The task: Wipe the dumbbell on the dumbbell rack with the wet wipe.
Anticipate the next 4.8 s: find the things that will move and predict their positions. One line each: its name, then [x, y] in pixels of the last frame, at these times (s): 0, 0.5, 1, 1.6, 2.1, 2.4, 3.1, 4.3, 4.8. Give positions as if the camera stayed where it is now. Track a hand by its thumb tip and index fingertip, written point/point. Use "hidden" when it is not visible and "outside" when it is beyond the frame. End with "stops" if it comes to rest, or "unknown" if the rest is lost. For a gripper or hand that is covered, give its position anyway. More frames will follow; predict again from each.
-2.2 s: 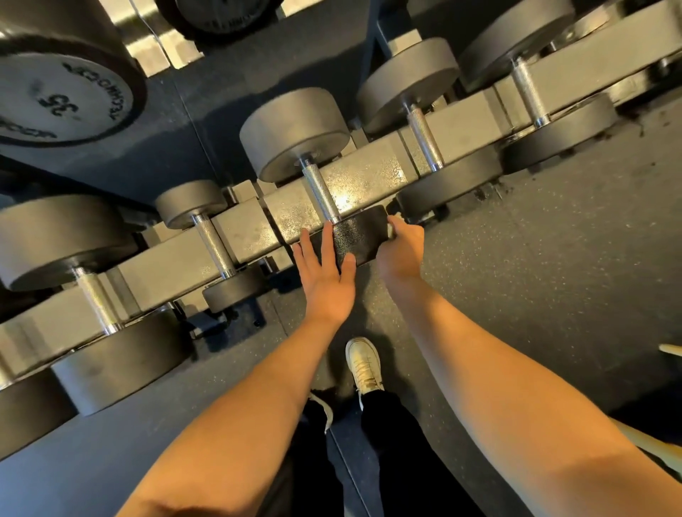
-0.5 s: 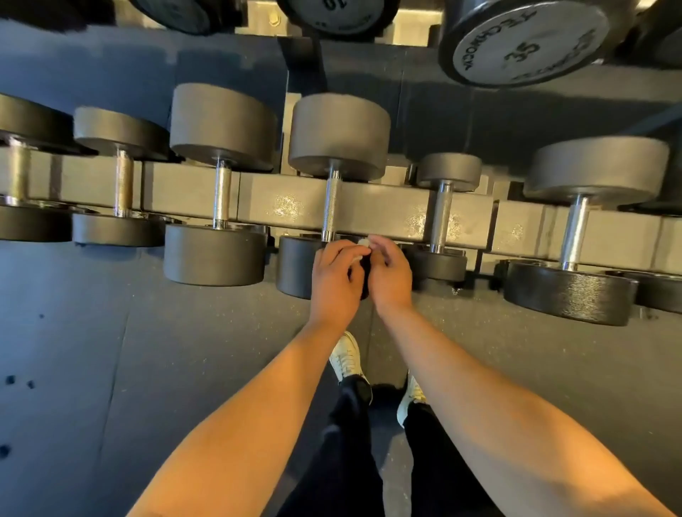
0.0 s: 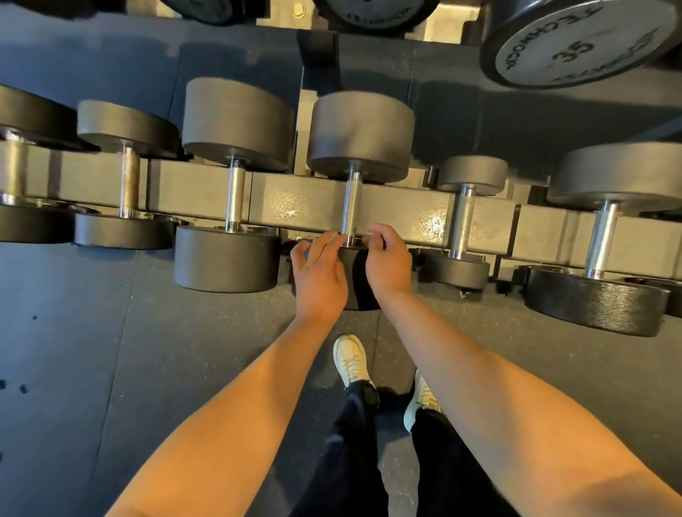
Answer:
small white wet wipe: [373, 238] [344, 183] [354, 203] [355, 196] [358, 178] [356, 208] [336, 220] [355, 180] [348, 187]
left hand: [330, 260]/[339, 237] [341, 191]/[341, 183] [345, 207]/[344, 200] [353, 200]/[352, 203] [351, 185]/[349, 194] [347, 216]/[348, 220] [340, 218]/[339, 214] [341, 207]/[347, 189] [341, 207]/[342, 187]
right hand: [376, 235]/[366, 227] [367, 203]/[359, 193] [365, 208]/[357, 196] [367, 211]/[356, 206] [369, 210]/[359, 206] [367, 212]/[360, 207] [370, 215]/[362, 208] [358, 186]/[360, 182] [354, 175]/[354, 180]

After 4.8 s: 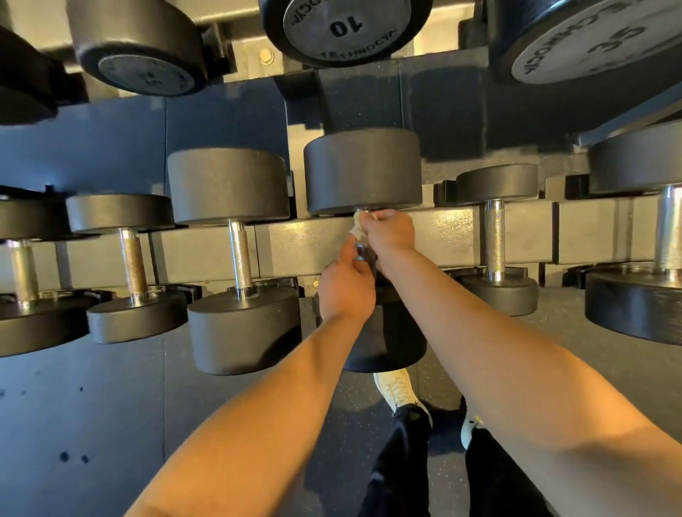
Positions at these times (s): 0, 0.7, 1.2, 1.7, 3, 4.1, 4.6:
small white wet wipe: [359, 228] [371, 273] [372, 277] [370, 258] [358, 225] [363, 237] [361, 246]
left hand: [356, 257]/[352, 232] [339, 259]/[339, 234] [342, 255]/[344, 235] [343, 255]/[345, 237] [363, 218]/[361, 217] [359, 215]/[374, 223] [356, 235]/[373, 244]
right hand: [363, 214]/[364, 219] [374, 279]/[374, 273] [374, 278]/[381, 281] [360, 256]/[360, 259] [381, 245]/[369, 249] [378, 250]/[368, 257] [374, 250]/[365, 254]

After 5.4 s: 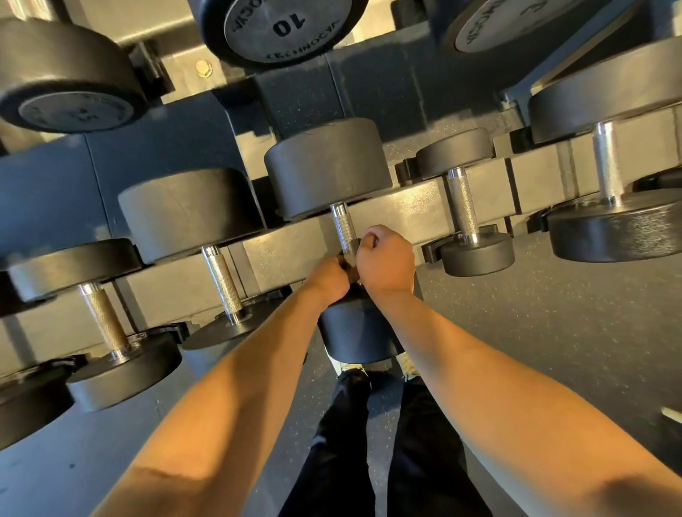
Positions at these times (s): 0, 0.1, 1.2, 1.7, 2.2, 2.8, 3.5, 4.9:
small white wet wipe: [350, 264] [350, 269] [353, 226] [338, 210] [351, 231] [355, 258] [355, 276] [359, 275]
left hand: [354, 273]/[355, 277] [351, 279]/[351, 279] [341, 251]/[328, 228] [341, 257]/[344, 238] [343, 257]/[343, 237] [335, 258]/[342, 238] [322, 281]/[336, 268] [322, 285]/[335, 271]
right hand: [372, 238]/[359, 243] [373, 238]/[359, 243] [359, 215]/[352, 207] [325, 213]/[334, 213] [349, 234]/[343, 227] [359, 256]/[359, 265] [352, 273]/[355, 261] [367, 263]/[364, 262]

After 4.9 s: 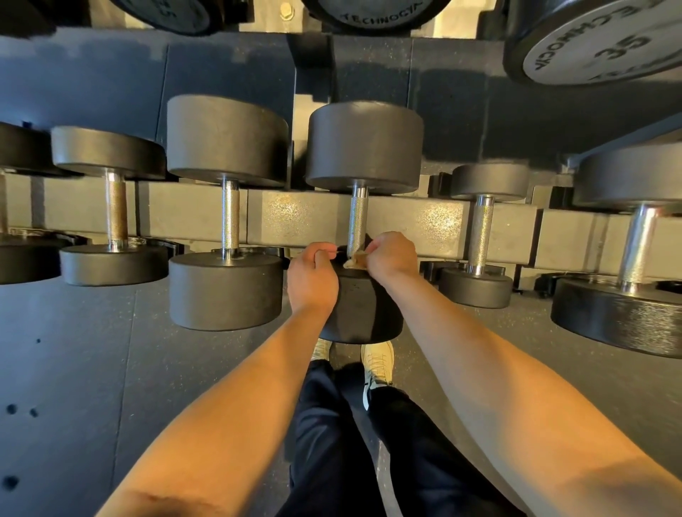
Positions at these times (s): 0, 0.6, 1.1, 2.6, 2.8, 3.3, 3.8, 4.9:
small white wet wipe: [356, 261] [353, 213] [355, 228] [342, 113] [348, 50] outside outside outside
left hand: [317, 253]/[335, 246] [335, 211]/[346, 208] [340, 228]/[354, 235] [316, 100]/[341, 100] [302, 32]/[324, 23] outside outside outside
right hand: [368, 253]/[365, 251] [369, 223]/[357, 215] [368, 233]/[365, 218] [368, 145]/[372, 110] [398, 71]/[390, 23] outside outside outside

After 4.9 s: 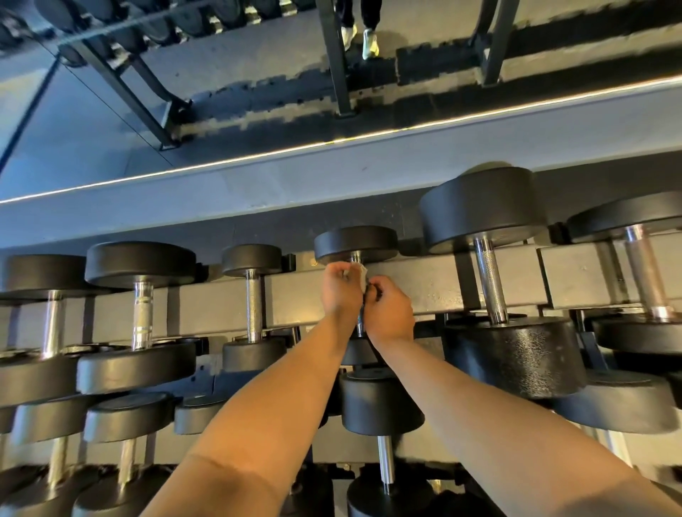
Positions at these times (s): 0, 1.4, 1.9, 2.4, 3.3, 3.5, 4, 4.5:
small white wet wipe: [359, 276] [364, 288] [360, 310] [362, 289] [361, 263] [363, 270] [358, 268] [365, 283]
left hand: [358, 270]/[357, 267] [362, 289]/[355, 293] [356, 318]/[357, 317] [363, 295]/[372, 290] [354, 283]/[362, 269] [345, 277]/[347, 273] [354, 296]/[354, 274] [353, 300]/[355, 275]
right hand: [373, 288]/[364, 285] [376, 296]/[367, 290] [379, 297]/[372, 286] [372, 286]/[369, 278] [355, 258]/[357, 261] [370, 265]/[360, 269] [354, 261]/[355, 268] [371, 275]/[367, 284]

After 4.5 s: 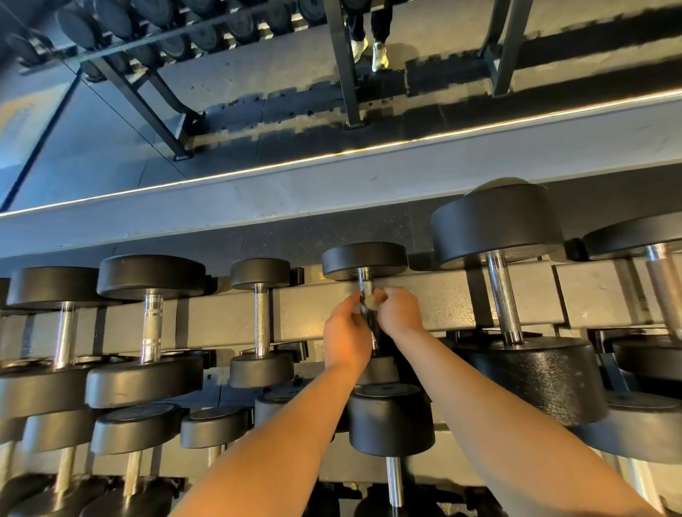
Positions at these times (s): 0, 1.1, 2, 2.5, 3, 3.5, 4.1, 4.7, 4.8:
small white wet wipe: [374, 298] [371, 333] [374, 336] [357, 317] [354, 282] [367, 331] [355, 330] [329, 348] [319, 361]
left hand: [362, 317]/[364, 291] [349, 336]/[357, 321] [342, 342]/[353, 326] [354, 310]/[363, 305] [353, 283]/[364, 287] [365, 336]/[376, 344] [358, 344]/[360, 353] [319, 365]/[333, 362] [307, 384]/[320, 388]
right hand: [380, 291]/[376, 299] [375, 333]/[386, 336] [381, 330]/[381, 334] [350, 326]/[358, 303] [374, 323]/[365, 300] [389, 328]/[374, 308] [387, 323]/[372, 313] [328, 350]/[326, 335] [314, 366]/[312, 348]

